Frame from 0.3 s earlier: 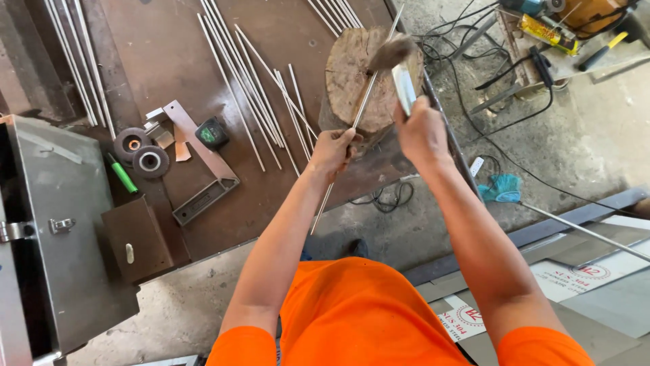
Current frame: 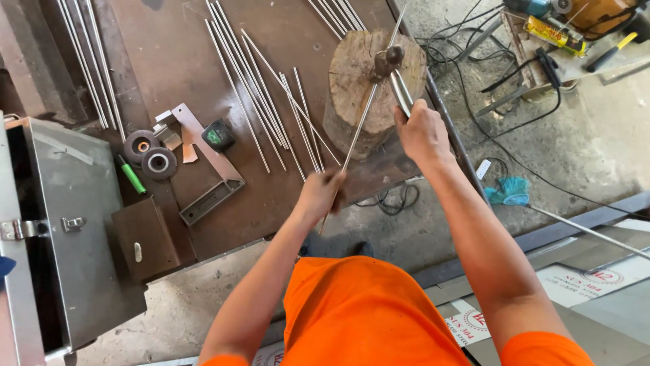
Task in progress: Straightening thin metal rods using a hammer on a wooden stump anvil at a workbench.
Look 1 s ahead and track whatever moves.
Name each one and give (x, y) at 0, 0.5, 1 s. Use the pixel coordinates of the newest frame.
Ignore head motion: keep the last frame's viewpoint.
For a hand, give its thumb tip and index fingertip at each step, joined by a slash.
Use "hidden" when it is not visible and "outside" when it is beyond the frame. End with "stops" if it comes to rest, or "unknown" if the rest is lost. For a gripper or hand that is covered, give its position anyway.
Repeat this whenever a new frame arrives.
hammer with metal handle: (398, 84) (430, 58) (396, 108)
thin metal rod: (363, 119) (367, 103) (368, 72)
left hand: (343, 170)/(348, 185) (337, 179)/(339, 199) (350, 133)/(357, 150)
right hand: (394, 108)/(412, 117) (414, 88)/(425, 101) (398, 130)/(412, 142)

